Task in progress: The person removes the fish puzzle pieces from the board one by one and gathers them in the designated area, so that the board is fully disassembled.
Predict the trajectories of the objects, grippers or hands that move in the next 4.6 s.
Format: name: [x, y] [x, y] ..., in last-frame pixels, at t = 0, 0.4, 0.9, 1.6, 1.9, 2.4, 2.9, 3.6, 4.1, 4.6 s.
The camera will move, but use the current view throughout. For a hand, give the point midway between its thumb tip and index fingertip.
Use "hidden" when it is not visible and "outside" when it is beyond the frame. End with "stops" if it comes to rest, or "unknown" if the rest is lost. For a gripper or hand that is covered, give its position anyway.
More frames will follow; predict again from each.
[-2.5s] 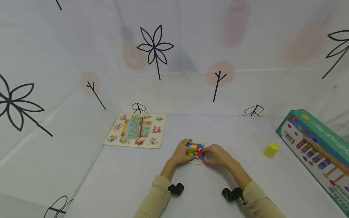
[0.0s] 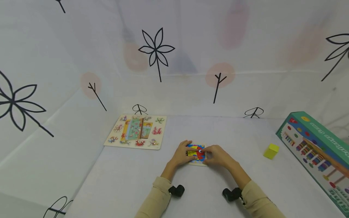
blue and red puzzle corner piece (fish chin): [201, 159] [201, 159] [201, 159] [201, 159] [201, 159] [201, 159] [201, 159] [201, 157] [213, 157] [231, 158]
right hand: [207, 158] [208, 158] [207, 158] [207, 160] [208, 160] [208, 160] [208, 159] [208, 160] [219, 158] [237, 159]

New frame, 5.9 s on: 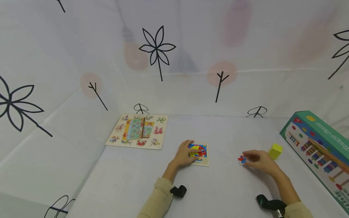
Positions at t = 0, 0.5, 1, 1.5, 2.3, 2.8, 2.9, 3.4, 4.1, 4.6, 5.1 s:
red puzzle edge piece (fish face): [203, 153] [203, 153] [203, 153] [202, 152] [201, 151] [202, 150] [202, 150] [202, 151] [228, 147] [239, 149] [240, 149]
right hand: [248, 159] [227, 148] [209, 152] [208, 154] [208, 154] [209, 151] [209, 152] [210, 153] [235, 147] [248, 148] [249, 150]

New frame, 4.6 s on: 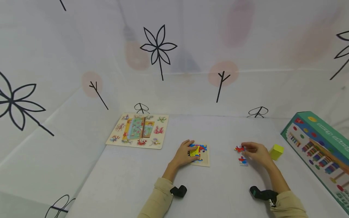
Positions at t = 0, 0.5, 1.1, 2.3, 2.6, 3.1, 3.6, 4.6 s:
right hand: [249, 149] [249, 150] [249, 150] [208, 148] [207, 149] [207, 149] [209, 147] [209, 145]

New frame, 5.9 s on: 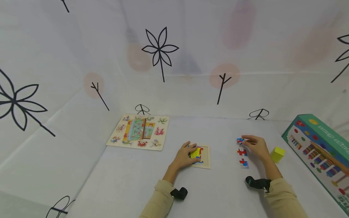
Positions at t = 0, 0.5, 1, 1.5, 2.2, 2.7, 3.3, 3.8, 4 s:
right hand: [249, 139] [247, 143] [247, 143] [248, 144] [244, 140] [211, 144] [205, 149] stops

